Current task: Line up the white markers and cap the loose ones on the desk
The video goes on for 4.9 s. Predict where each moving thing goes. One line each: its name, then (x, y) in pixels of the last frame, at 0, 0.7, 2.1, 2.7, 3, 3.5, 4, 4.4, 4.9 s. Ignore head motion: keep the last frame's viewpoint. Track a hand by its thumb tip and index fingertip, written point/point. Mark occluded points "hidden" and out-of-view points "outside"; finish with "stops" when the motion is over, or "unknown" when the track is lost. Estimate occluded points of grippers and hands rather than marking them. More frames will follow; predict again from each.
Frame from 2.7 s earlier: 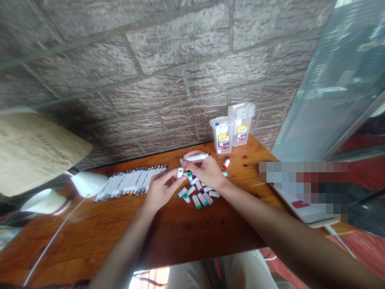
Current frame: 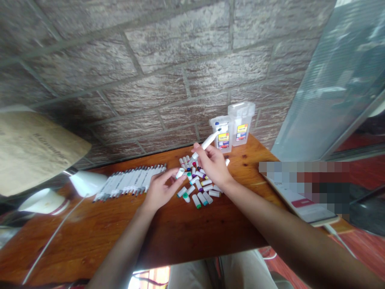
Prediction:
white marker with green tip: (207, 143) (198, 149) (193, 154) (194, 153) (195, 152) (192, 152) (190, 153) stops
left hand: (184, 177)/(183, 173) (184, 178)/(184, 174) (184, 177)/(182, 175) (183, 176)/(183, 173) (184, 176)/(183, 176) (184, 178)/(183, 182) stops
right hand: (196, 143)/(191, 152) (187, 153)/(191, 164) (181, 169)/(180, 170) (180, 169)/(181, 170) (181, 167)/(184, 170) (180, 171)/(183, 173) (181, 171)/(185, 174) stops

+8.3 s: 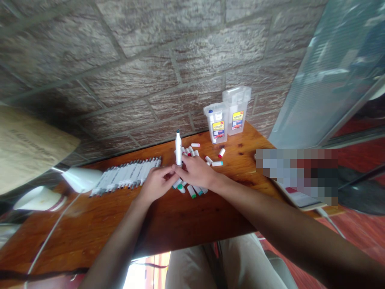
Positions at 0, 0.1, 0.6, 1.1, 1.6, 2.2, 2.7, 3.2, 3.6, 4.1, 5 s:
white marker with green tip: (179, 150) (178, 150) (178, 150) (178, 151) (178, 151) (176, 154) (176, 155) (174, 157) (173, 158) (174, 155) (173, 155)

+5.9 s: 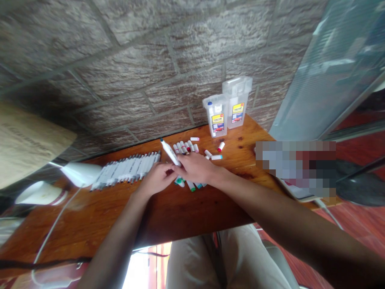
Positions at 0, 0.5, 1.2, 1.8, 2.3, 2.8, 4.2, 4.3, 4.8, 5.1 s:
white marker with green tip: (171, 153) (171, 142) (170, 143) (171, 137) (172, 136) (171, 133) (182, 132) stops
left hand: (177, 172)/(175, 179) (176, 166)/(177, 173) (176, 167)/(176, 171) (176, 167)/(175, 175) (174, 163)/(174, 168) (172, 162)/(173, 165) (178, 165)/(179, 165) (179, 166)/(179, 165) (180, 167)/(179, 172) (182, 169)/(179, 175)
right hand: (173, 166)/(178, 164) (171, 158)/(178, 160) (170, 159)/(180, 163) (168, 156)/(179, 164) (169, 156)/(178, 164) (165, 154)/(169, 155) (169, 150)/(174, 154) (169, 151)/(173, 153) (171, 149)/(172, 149) (172, 148)/(176, 154)

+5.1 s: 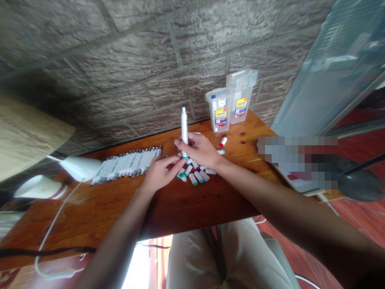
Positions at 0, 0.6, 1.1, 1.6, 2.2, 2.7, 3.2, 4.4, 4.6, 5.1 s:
white marker with green tip: (185, 128) (180, 133) (182, 130) (182, 128) (163, 147) (164, 141) (178, 139) (164, 147) (154, 142) (155, 141)
white marker cap with green end: (185, 153) hidden hidden hidden hidden hidden hidden (183, 162) (180, 160) (174, 157)
left hand: (184, 163)/(181, 169) (185, 164)/(181, 170) (185, 165)/(182, 170) (174, 153)/(176, 157) (155, 141)/(163, 138) (166, 146)/(171, 152) (172, 150)/(176, 153) (157, 143)/(162, 154) (146, 139)/(151, 151) (168, 151)/(172, 154)
right hand: (175, 142)/(179, 148) (173, 144)/(181, 154) (174, 141)/(183, 150) (176, 138)/(175, 136) (166, 152)/(166, 158) (170, 142)/(166, 152) (177, 131)/(176, 148) (166, 147)/(169, 159) (166, 154)/(170, 162) (169, 163)/(173, 161)

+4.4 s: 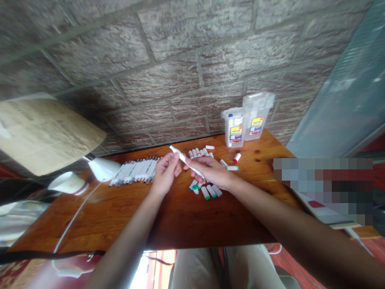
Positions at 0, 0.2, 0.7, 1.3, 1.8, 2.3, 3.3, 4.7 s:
white marker with green tip: (183, 157) (174, 152) (175, 150) (167, 147) (189, 152) stops
white marker cap with green end: (199, 173) (196, 171) (190, 167) (177, 161) hidden hidden hidden hidden
left hand: (177, 153)/(180, 163) (168, 148)/(170, 160) (186, 161)/(188, 164) (177, 154)/(178, 157) (191, 163)/(189, 161) stops
right hand: (186, 158)/(185, 169) (184, 164)/(186, 171) (186, 173)/(189, 171) (189, 181)/(190, 179) (191, 192)/(189, 186) stops

